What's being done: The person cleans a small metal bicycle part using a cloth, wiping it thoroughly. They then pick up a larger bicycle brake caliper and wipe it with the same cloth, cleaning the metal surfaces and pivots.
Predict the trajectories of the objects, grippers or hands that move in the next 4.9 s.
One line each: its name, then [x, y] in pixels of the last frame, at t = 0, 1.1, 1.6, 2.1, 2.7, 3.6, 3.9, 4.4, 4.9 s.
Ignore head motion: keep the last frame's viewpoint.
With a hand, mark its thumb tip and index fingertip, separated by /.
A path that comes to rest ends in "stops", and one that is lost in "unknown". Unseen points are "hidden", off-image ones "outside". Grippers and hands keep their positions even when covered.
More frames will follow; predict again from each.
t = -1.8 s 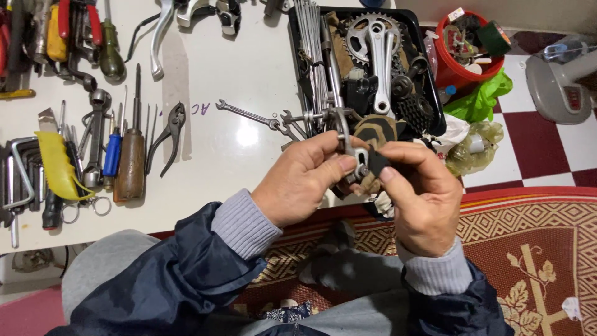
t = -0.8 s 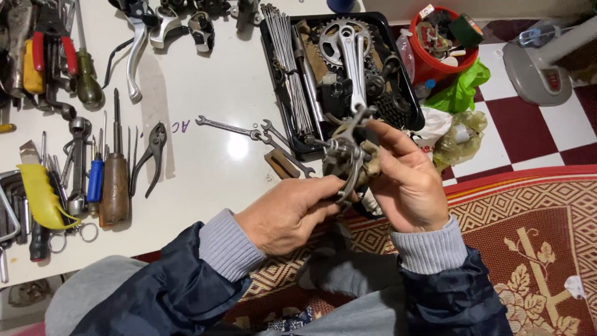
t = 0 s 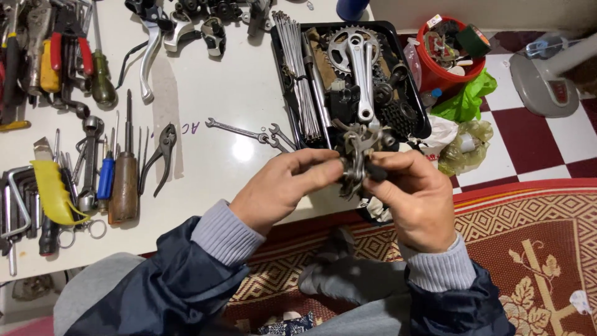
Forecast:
silver bicycle brake caliper: [357, 159] [326, 172] [326, 178] [340, 166] [346, 188] [334, 186] [334, 176] [324, 168] [322, 177]
camouflage cloth rag: [378, 154] [351, 154] [353, 157] [378, 159] [356, 155] [356, 160] [353, 157] [350, 155] [344, 153]
left hand: [343, 172]/[338, 158] [320, 151]/[339, 147] [326, 160]/[341, 141] [325, 167]/[347, 154] [335, 186]/[358, 180] [321, 177]/[337, 166] [320, 167]/[330, 152] [316, 168]/[324, 149] [319, 180]/[324, 154]
right hand: [367, 181]/[376, 163] [345, 202]/[337, 201] [340, 212]/[332, 208] [408, 165]/[414, 148] [369, 175]/[365, 165] [360, 198]/[362, 176] [353, 196]/[363, 176] [365, 179]/[369, 164] [332, 181]/[340, 176]

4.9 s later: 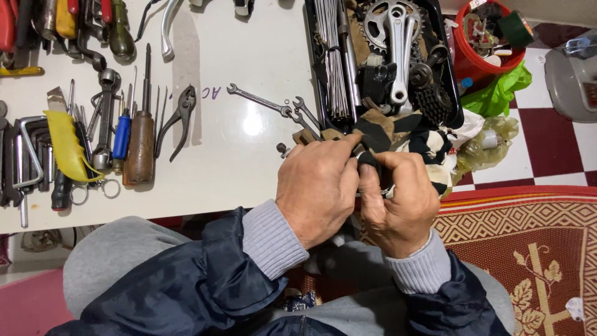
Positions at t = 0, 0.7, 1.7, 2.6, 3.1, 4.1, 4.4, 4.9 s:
silver bicycle brake caliper: [354, 159] [355, 158] [347, 145] [356, 147] [362, 154] [321, 150] [324, 144] [365, 155]
left hand: [353, 162]/[358, 135] [347, 163]/[358, 138] [337, 148]/[345, 130] [350, 153]/[350, 142] [355, 155]/[361, 140] [352, 172]/[356, 137] [356, 169]/[356, 131] [354, 154]/[364, 129]
right hand: [368, 164]/[375, 160] [364, 166]/[364, 157] [402, 150]/[406, 141] [412, 144]/[416, 136] [401, 137]/[401, 133] [372, 160]/[375, 153] [399, 151]/[403, 149] [406, 156]/[405, 139]

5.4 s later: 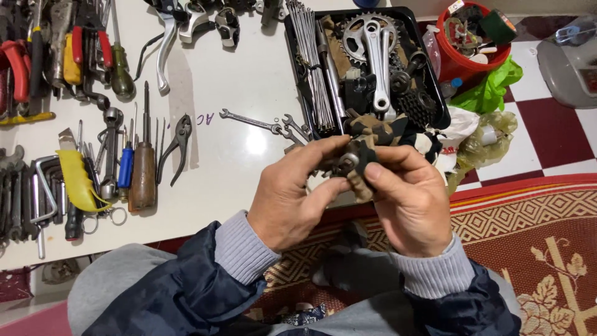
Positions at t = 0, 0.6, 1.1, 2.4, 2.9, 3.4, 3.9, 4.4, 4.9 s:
silver bicycle brake caliper: [344, 162] [325, 158] [337, 172] [332, 165] [319, 162] [333, 175] [330, 175] [321, 166] [330, 169]
camouflage cloth rag: [371, 145] [377, 140] [380, 147] [380, 154] [381, 153] [387, 147] [373, 152] [361, 161] [360, 155]
left hand: [347, 182]/[343, 139] [329, 175]/[328, 136] [336, 186]/[341, 157] [322, 176]/[332, 142] [310, 165]/[316, 131] [325, 182]/[335, 146] [330, 183]/[328, 151] [321, 171]/[319, 142] [333, 179]/[329, 151]
right hand: [371, 170]/[374, 154] [371, 168]/[377, 152] [357, 161]/[358, 156] [395, 143]/[399, 133] [366, 164]/[369, 152] [344, 187]/[342, 144] [351, 177]/[352, 176] [372, 156]/[376, 142] [366, 151]/[369, 145]

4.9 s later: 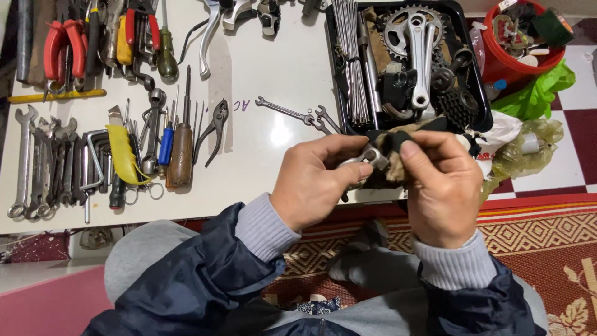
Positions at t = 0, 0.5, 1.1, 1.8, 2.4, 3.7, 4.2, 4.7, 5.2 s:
silver bicycle brake caliper: [367, 159] [365, 156] [360, 157] [351, 153] [344, 151] [354, 159] [353, 163] [356, 166] [351, 176]
camouflage cloth rag: [399, 147] [401, 140] [393, 142] [392, 153] [385, 153] [390, 146] [402, 142] [396, 139] [384, 143]
left hand: [370, 169]/[367, 141] [364, 166]/[365, 140] [363, 163]/[360, 138] [354, 159]/[349, 134] [343, 156]/[334, 155] [356, 166]/[359, 135] [365, 174]/[359, 133] [366, 178]/[359, 143] [365, 189]/[355, 154]
right hand: [406, 144]/[410, 138] [393, 154]/[399, 153] [389, 153]/[395, 153] [404, 148]/[410, 144] [397, 148]/[403, 144] [383, 159]/[383, 152] [373, 172]/[380, 158] [375, 168]/[386, 151] [382, 173]/[381, 162]

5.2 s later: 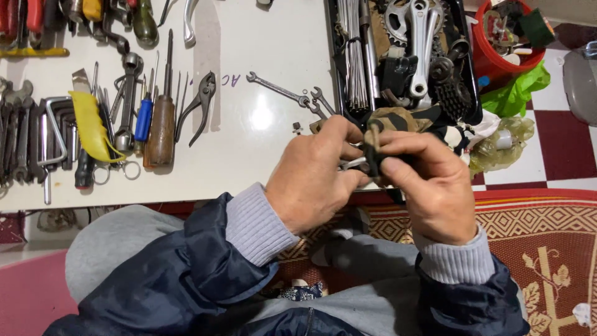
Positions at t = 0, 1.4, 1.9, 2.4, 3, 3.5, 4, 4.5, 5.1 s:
silver bicycle brake caliper: [353, 163] [364, 162] [362, 148] [367, 149] [355, 147] [350, 115] [357, 116] [352, 116] [366, 153]
camouflage cloth rag: [390, 131] [396, 132] [411, 128] [411, 127] [398, 137] [401, 135] [398, 138] [403, 139] [408, 139]
left hand: [367, 178]/[359, 141] [371, 183]/[365, 145] [373, 166]/[367, 142] [375, 166]/[369, 141] [361, 166]/[357, 132] [370, 154]/[379, 155] [376, 168]/[387, 161] [371, 166]/[384, 160] [370, 164]/[372, 131]
right hand: [386, 162]/[386, 150] [390, 148]/[391, 136] [383, 153]/[386, 143] [388, 145]/[389, 139] [412, 134]/[420, 123] [412, 145]/[411, 132] [399, 146]/[403, 137] [393, 147]/[394, 145] [422, 147]/[424, 138]

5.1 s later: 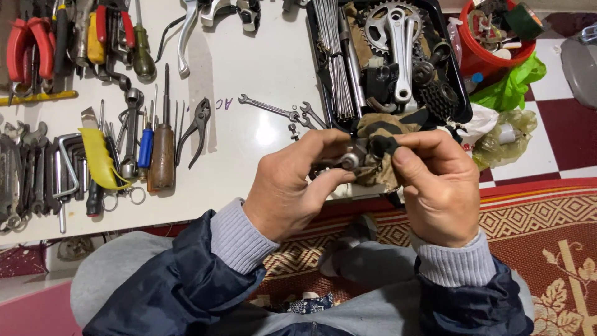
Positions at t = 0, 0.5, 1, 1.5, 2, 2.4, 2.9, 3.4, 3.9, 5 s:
silver bicycle brake caliper: [343, 161] [339, 157] [340, 157] [335, 176] [327, 144] [314, 135] [325, 151] [324, 145] [320, 142] [327, 153]
camouflage cloth rag: [384, 145] [378, 137] [377, 138] [377, 136] [370, 144] [373, 138] [378, 137] [373, 138] [370, 137] [375, 138]
left hand: [349, 172]/[346, 141] [349, 170]/[346, 133] [343, 171]/[348, 135] [332, 147]/[344, 140] [329, 146]/[332, 139] [337, 155]/[339, 142] [352, 171]/[350, 168] [351, 167]/[357, 149] [346, 158]/[348, 144] [351, 165]/[351, 148]
right hand: [398, 151]/[399, 142] [353, 171]/[361, 144] [353, 168]/[359, 144] [365, 161]/[367, 138] [372, 154]/[385, 142] [376, 160]/[375, 147] [377, 166]/[383, 161] [374, 171]/[380, 164] [360, 168]/[367, 160] [372, 161]/[377, 158]

